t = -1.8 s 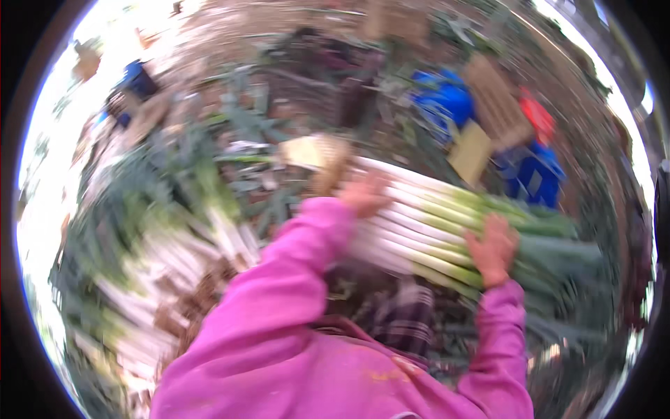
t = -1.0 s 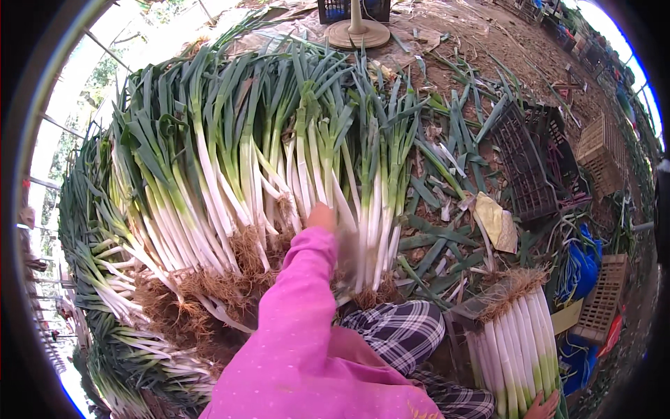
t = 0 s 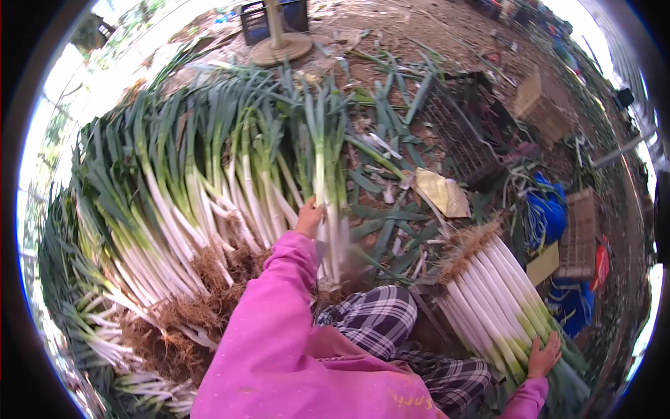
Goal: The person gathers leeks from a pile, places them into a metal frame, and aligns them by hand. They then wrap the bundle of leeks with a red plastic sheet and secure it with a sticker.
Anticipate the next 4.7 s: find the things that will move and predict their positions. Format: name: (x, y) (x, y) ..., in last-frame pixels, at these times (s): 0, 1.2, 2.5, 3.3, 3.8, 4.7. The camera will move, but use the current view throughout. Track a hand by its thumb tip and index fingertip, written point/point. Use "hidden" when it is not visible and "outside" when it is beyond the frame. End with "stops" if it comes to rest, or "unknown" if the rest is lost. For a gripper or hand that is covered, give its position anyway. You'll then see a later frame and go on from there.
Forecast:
single leek: (320, 180) (542, 312) (533, 300) (533, 300) (533, 300) hidden
bundle of leeks: (511, 319) (517, 334) (511, 326) (512, 328) (505, 330) (516, 323)
left hand: (324, 206)/(321, 195) (517, 283)/(523, 279) (447, 176)/(451, 176) (483, 232)/(481, 233) (444, 207)/(443, 201) (474, 248)/(479, 247)
right hand: (537, 338)/(554, 330) (523, 334)/(543, 329) (538, 327)/(546, 323) (522, 339)/(541, 330) (518, 337)/(533, 326) (518, 346)/(540, 332)

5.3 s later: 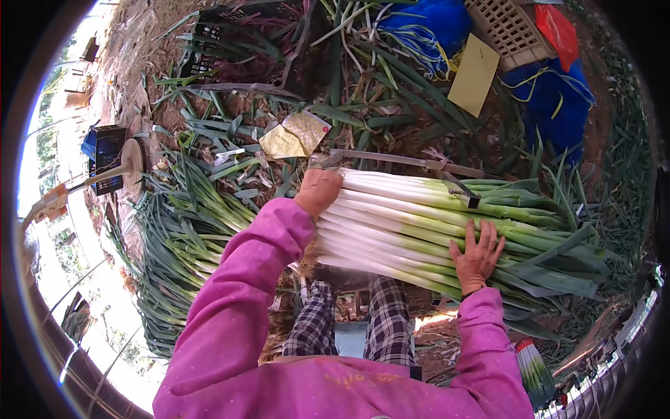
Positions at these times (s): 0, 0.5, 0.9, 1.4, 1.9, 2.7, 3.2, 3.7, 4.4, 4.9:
bundle of leeks: (438, 230) (435, 230) (443, 234) (450, 239) (445, 237) (441, 231) (436, 235) (436, 234) (452, 225) (446, 229)
stack of red plastic sheets: (557, 34) (557, 34) (557, 34) (557, 34) (557, 34) (557, 34) (557, 34) (557, 34) (557, 34) (550, 54)
left hand: (329, 182)/(331, 179) (259, 176)/(255, 179) (366, 192)/(368, 171) (361, 195)/(362, 177) (399, 198)/(396, 172) (419, 210)/(425, 187) (415, 206)/(420, 184) (415, 201)/(421, 182) (531, 46)/(543, 43) (517, 43)/(516, 44)
right hand: (453, 239)/(471, 219) (455, 236)/(472, 217) (450, 238)/(469, 218) (440, 243)/(460, 224) (447, 233)/(465, 212) (441, 233)/(455, 211) (438, 229)/(453, 208) (434, 225)/(449, 205) (433, 236)/(446, 220) (431, 241)/(443, 225)

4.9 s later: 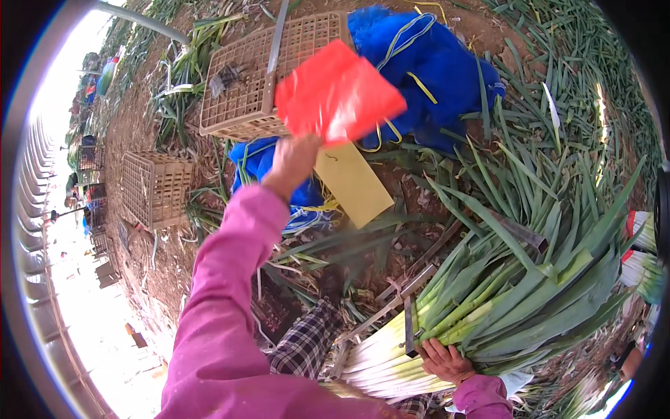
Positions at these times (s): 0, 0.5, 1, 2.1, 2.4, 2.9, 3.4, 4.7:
bundle of leeks: (434, 337) (427, 339) (430, 354) (434, 358) stops
stack of red plastic sheets: (337, 94) (342, 209) stops
red plastic sheet: hidden hidden (279, 255) (329, 415) outside outside outside (374, 407)
red plastic sheet: hidden hidden hidden hidden hidden (324, 390) (275, 390) (275, 390)
yellow sticker sheet: (316, 338) (316, 338) (316, 338) (316, 338) (316, 338) (316, 338) (316, 338) (305, 383)
left hand: (313, 145)/(315, 144) (325, 237)/(325, 236) (280, 274)/(275, 273) (305, 416)/outside outside outside outside (322, 386)/(320, 381)
right hand: (426, 361)/(425, 346) (423, 360)/(422, 343) (417, 348)/(415, 333) (354, 410)/(334, 398) outside (308, 375)/(308, 364) outside (386, 412)/(381, 403)

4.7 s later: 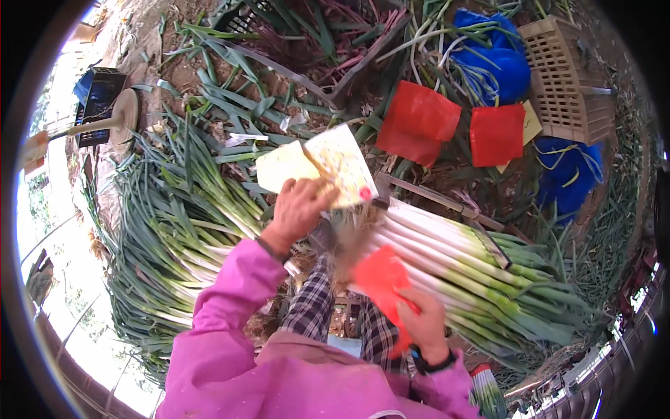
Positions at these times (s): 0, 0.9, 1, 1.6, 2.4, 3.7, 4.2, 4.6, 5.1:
red plastic sheet: (383, 285) outside outside (441, 292) outside outside (275, 402) (299, 369) (353, 330)
yellow sticker sheet: (317, 168) (410, 231) (411, 229) (379, 139) (361, 149) (374, 125) stops
left hand: (316, 195)/(332, 187) outside outside (213, 389)/(220, 370) outside outside outside/(296, 405) (251, 388)/(279, 373) (339, 361)/(365, 356)
right hand: (404, 303)/(404, 287) outside outside (561, 245)/(556, 217) outside/(487, 394) outside (430, 385)/(447, 359) (383, 358)/(383, 349) (383, 385)/(375, 374)

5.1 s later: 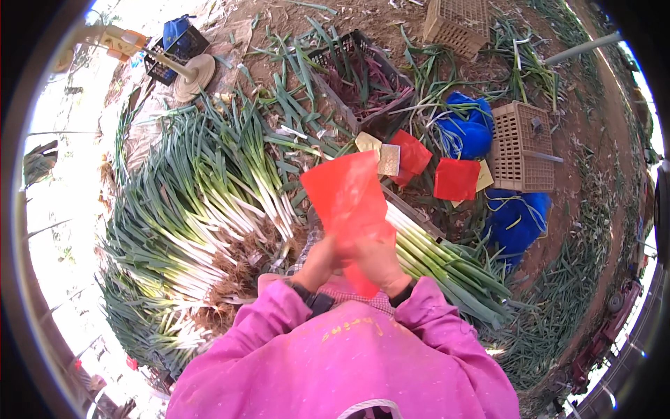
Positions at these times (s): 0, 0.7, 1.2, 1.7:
bundle of leeks: (431, 264) (412, 246) (407, 250) (407, 245)
red plastic sheet: (351, 209) (372, 263) (372, 273) (373, 269)
metal bundling frame: (414, 213) (404, 207) (392, 205) (369, 177)
left hand: (336, 233)/(348, 240) (338, 201)/(336, 203) (349, 208)/(353, 217) (335, 181)/(336, 188)
right hand: (356, 254)/(354, 242) (413, 274)/(411, 257) (410, 281)/(414, 265) (413, 276)/(415, 264)

